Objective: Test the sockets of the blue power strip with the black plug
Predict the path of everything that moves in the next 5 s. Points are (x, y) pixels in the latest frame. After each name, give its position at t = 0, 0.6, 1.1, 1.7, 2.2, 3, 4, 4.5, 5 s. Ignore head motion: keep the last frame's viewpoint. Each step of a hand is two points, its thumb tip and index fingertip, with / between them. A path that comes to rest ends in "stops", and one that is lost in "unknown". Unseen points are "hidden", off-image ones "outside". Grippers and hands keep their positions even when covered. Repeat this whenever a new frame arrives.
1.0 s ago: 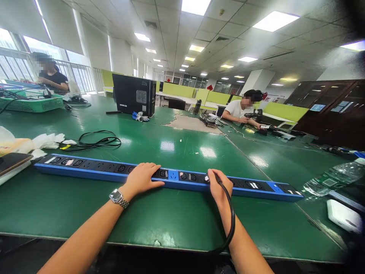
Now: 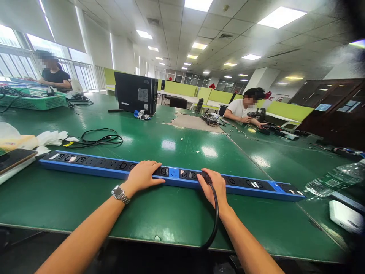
black plug with cable: (206, 177) (207, 179) (218, 170) (182, 172) (176, 175) (175, 174) (212, 176) (206, 178) (208, 178)
right hand: (199, 175)/(201, 170) (200, 177)/(204, 173) (215, 168)/(214, 169) (174, 169)/(178, 171) (171, 175)/(176, 166) (172, 174)/(174, 166) (205, 173)/(205, 170) (200, 176)/(201, 172) (200, 176)/(204, 173)

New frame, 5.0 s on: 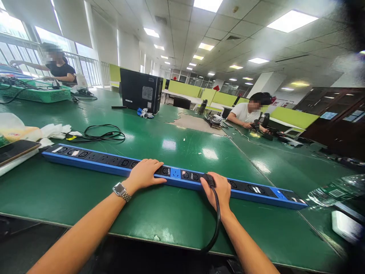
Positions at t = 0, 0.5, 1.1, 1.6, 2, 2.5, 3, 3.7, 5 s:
black plug with cable: (210, 180) (224, 177) (181, 173) (176, 175) (180, 172) (216, 179) (209, 180) stops
right hand: (202, 178)/(206, 175) (215, 173)/(214, 172) (175, 171)/(178, 167) (172, 172)/(174, 168) (174, 169)/(178, 168) (209, 174)/(210, 172) (202, 178)/(203, 173) (203, 178)/(207, 176) (204, 177)/(207, 174)

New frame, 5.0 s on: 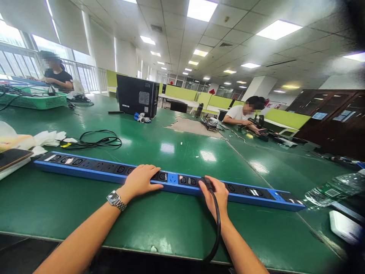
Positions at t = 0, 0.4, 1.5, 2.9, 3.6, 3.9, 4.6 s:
black plug with cable: (208, 183) (207, 183) (214, 181) (208, 183) (208, 183) (207, 183) (176, 177)
right hand: (201, 181)/(204, 178) (201, 181)/(204, 178) (207, 178)/(207, 178) (202, 180)/(203, 178) (202, 180)/(203, 178) (200, 180)/(202, 178) (171, 175)/(173, 172)

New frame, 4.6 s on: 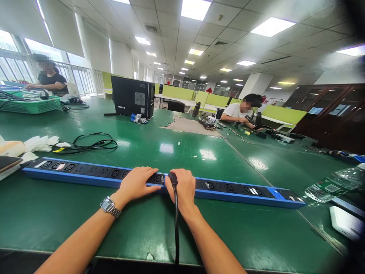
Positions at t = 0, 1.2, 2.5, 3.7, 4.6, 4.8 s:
black plug with cable: (173, 179) (170, 180) hidden (135, 175) stops
left hand: (160, 187)/(158, 171) (171, 183)/(174, 173) unknown
right hand: (167, 177)/(169, 174) (188, 178)/(186, 177) (185, 177)/(185, 176) stops

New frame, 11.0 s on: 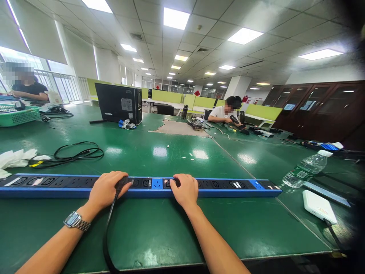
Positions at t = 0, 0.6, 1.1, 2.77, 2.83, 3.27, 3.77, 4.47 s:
black plug with cable: (122, 183) (155, 179) (157, 182) (157, 184) stops
left hand: (130, 183)/(128, 178) (164, 176)/(160, 177) (164, 182)/(161, 181) stops
right hand: (172, 179)/(172, 179) (172, 179)/(173, 178) (172, 180)/(172, 178) (172, 179)/(172, 178) (172, 179)/(173, 178) (185, 171)/(188, 172) (219, 155)/(222, 153) (200, 176)/(208, 184)

